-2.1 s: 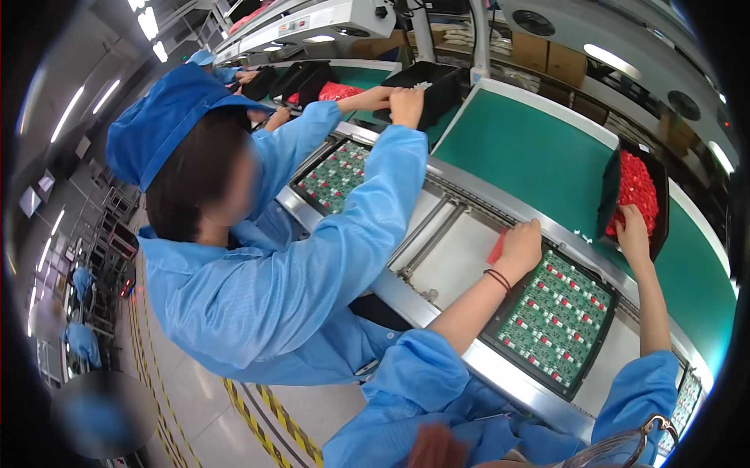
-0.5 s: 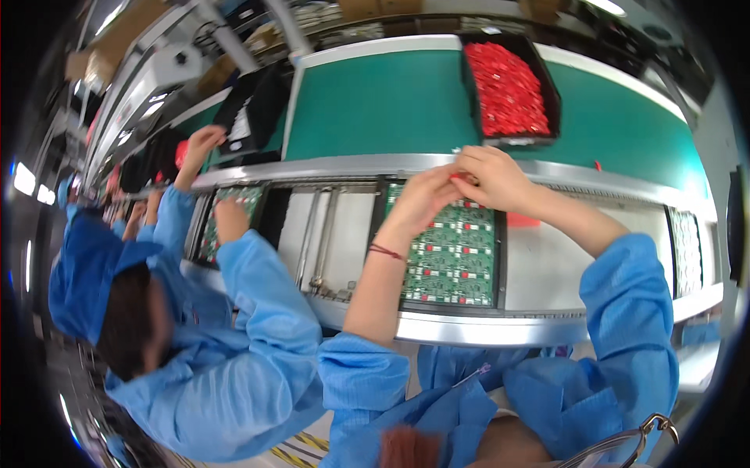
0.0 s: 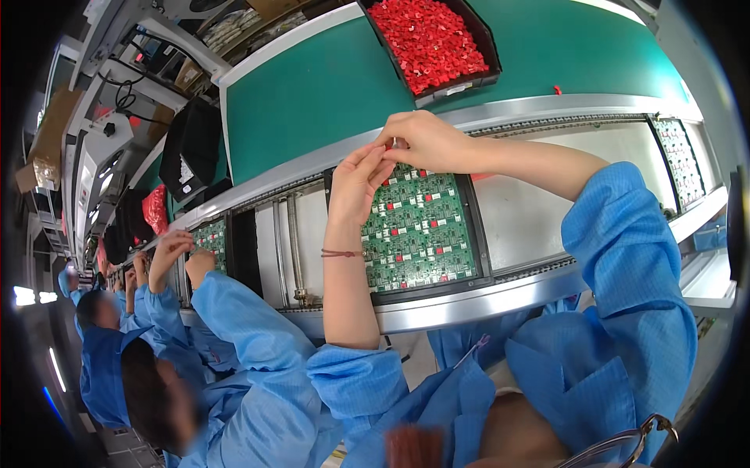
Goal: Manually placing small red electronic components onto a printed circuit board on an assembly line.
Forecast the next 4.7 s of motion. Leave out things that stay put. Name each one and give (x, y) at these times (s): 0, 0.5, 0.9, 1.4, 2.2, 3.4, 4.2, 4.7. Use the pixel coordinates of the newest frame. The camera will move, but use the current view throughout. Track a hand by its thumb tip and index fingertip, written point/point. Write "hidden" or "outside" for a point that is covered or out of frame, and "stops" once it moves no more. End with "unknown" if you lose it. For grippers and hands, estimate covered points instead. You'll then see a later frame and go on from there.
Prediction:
pinch of small red components: (391, 145) hidden hidden hidden (389, 181) stops
left hand: (376, 149)/(381, 144) (312, 146)/(322, 145) (321, 152)/(322, 143) (317, 151)/(319, 146) (349, 189)/(352, 180) (365, 208)/(365, 189) (362, 212)/(365, 206) (339, 173)/(340, 166)
right hand: (390, 156)/(384, 148) (399, 163)/(394, 160) (405, 170)/(393, 164) (407, 169)/(391, 160) (411, 181)/(399, 172) (415, 56)/(414, 53) (417, 50)/(412, 48) (439, 153)/(436, 147)

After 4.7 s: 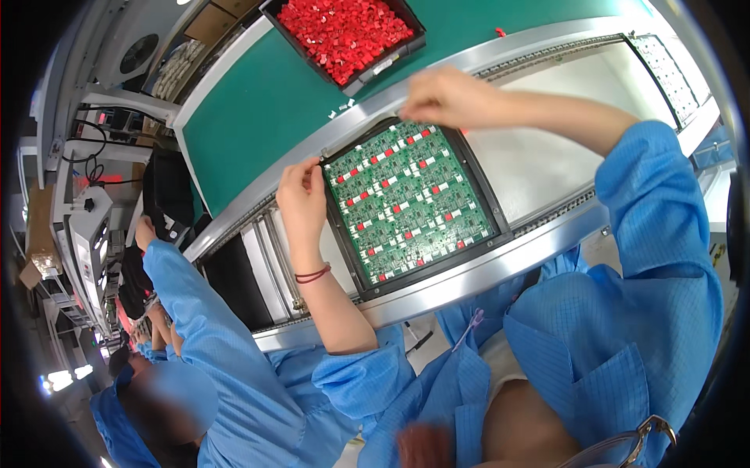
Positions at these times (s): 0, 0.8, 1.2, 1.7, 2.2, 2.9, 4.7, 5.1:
handful of small red components: hidden hidden hidden (327, 7) (328, 129) (334, 162) (361, 168) (331, 174)
pinch of small red components: (402, 115) (450, 161) (450, 150) (455, 154) (441, 143) (448, 150) (419, 174) hidden
left hand: (323, 165)/(322, 157) (351, 21)/(340, 4) (338, 15)/(336, 9) (313, 3)/(315, 5) (323, 117)/(328, 139) (324, 151)/(336, 140) (340, 162)/(352, 155) (342, 160)/(348, 151)
right hand: (421, 117)/(416, 111) (460, 167)/(452, 160) (458, 154)/(448, 149) (461, 159)/(453, 151) (451, 146)/(447, 142) (455, 151)/(453, 149) (430, 173)/(421, 166) (431, 170)/(421, 164)

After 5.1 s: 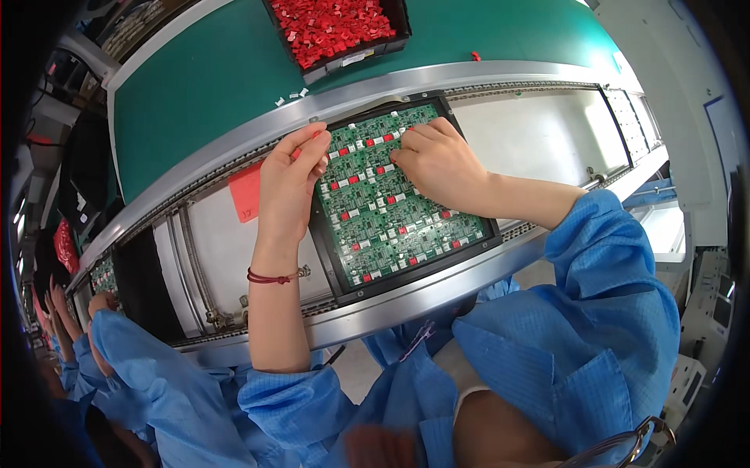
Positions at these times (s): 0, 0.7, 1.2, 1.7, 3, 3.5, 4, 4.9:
green circuit board panel in black tray: (396, 195) (396, 195) (396, 195) (396, 195) (390, 194) (374, 198) (389, 191) (389, 191)
handful of small red components: (298, 152) (295, 158) (319, 177) (356, 206) hidden hidden (399, 174) (397, 166)
pinch of small red components: hidden hidden hidden hidden (348, 51) (454, 177) (465, 197) (457, 175)
left hand: (320, 135)/(324, 127) (320, 140)/(325, 140) (348, 171)/(350, 163) (354, 214)/(354, 204) (307, 187)/(292, 189) (290, 191)/(269, 194) (410, 173)/(413, 164) (403, 170)/(395, 174)
right hand: (412, 167)/(401, 158) (418, 169)/(406, 160) (408, 164)/(403, 150) (329, 39)/(325, 30) (348, 64)/(349, 53) (462, 179)/(453, 176) (470, 198)/(460, 196) (463, 179)/(450, 181)

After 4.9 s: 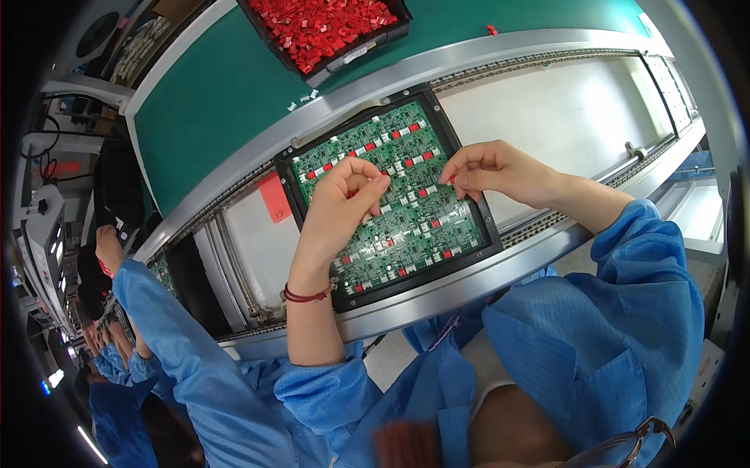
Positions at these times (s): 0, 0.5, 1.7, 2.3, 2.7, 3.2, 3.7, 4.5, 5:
handful of small red components: (382, 177) (357, 193) (394, 207) (318, 194) hidden hidden hidden hidden hidden
pinch of small red components: (451, 180) (446, 159) (442, 180) (441, 186) (435, 192) (461, 188) (457, 184) (443, 184) (449, 200)
left hand: (388, 181)/(382, 184) (384, 188)/(392, 180) (395, 214)/(392, 205) (338, 195)/(339, 177) (346, 184)/(352, 179) (351, 172)/(351, 182) (314, 168)/(321, 169) (289, 186)/(297, 177) (294, 192)/(295, 188)
right hand: (457, 185)/(444, 187) (453, 156)/(435, 165) (450, 184)/(447, 177) (455, 193)/(447, 180) (461, 186)/(439, 184) (470, 191)/(473, 183) (472, 186)/(465, 180) (455, 193)/(447, 182) (460, 209)/(457, 200)

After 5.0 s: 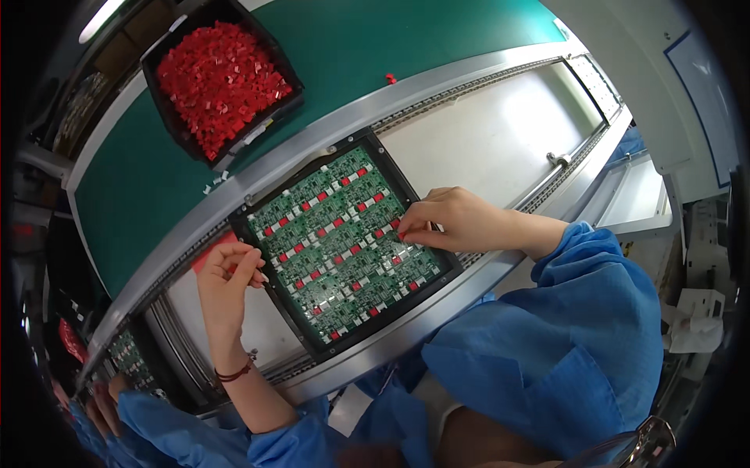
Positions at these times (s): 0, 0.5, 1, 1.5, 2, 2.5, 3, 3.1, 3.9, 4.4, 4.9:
handful of small red components: hidden hidden hidden hidden (275, 262) (315, 298) (330, 297) (329, 300) (332, 302) (291, 275) (246, 240)
pinch of small red components: (401, 234) (419, 244) (416, 241) hidden hidden hidden hidden hidden hidden hidden hidden
left hand: (252, 247)/(252, 243) (260, 247)/(258, 251) (255, 246)/(257, 248) (266, 253)/(269, 238) (276, 269)/(275, 256) (307, 295)/(304, 287) (328, 303)/(325, 296) (328, 305)/(324, 298) (330, 307)/(323, 301) (310, 286)/(306, 271) (257, 238)/(266, 229)
right hand: (412, 240)/(408, 232) (423, 250)/(424, 241) (420, 247)/(421, 240) (426, 251)/(429, 241) (410, 184)/(433, 187) (420, 193)/(423, 191) (432, 191)/(419, 159) (431, 195)/(416, 163) (431, 212)/(410, 180) (434, 198)/(419, 181) (417, 210)/(439, 204)

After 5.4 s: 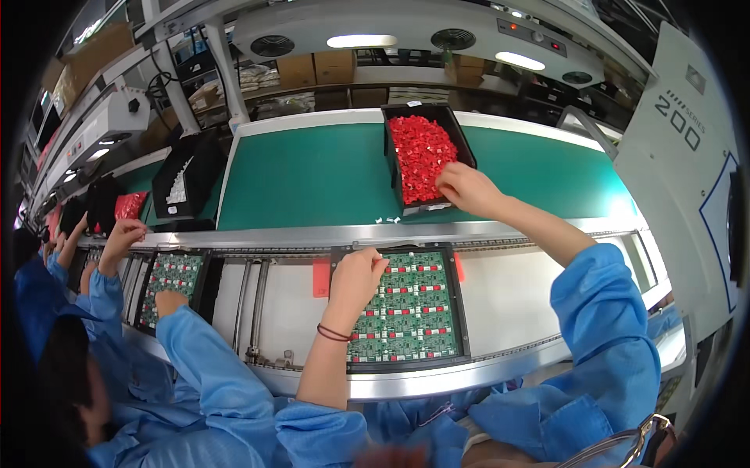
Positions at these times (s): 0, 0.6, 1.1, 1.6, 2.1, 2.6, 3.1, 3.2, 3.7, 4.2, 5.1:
pinch of small red components: hidden hidden hidden (450, 282) (442, 328) (464, 323) (468, 302) (471, 297) (460, 296) (480, 303) (448, 356)
left hand: (385, 263)/(378, 266) (380, 264)/(381, 262) (384, 267)/(384, 263) (392, 279)/(396, 272) (387, 271)/(389, 269) (409, 301)/(407, 299) (429, 294)/(429, 294) (436, 295)/(436, 297) (416, 291)/(419, 287) (416, 308)/(420, 304) (403, 340)/(404, 333)
right hand: (445, 193)/(441, 186) (413, 160)/(410, 154) (435, 183)/(430, 178) (453, 282)/(444, 278) (450, 325)/(437, 326) (462, 315)/(461, 326) (472, 298)/(466, 295) (475, 291)/(468, 288) (466, 288)/(460, 291) (483, 288)/(480, 291) (451, 359)/(452, 354)

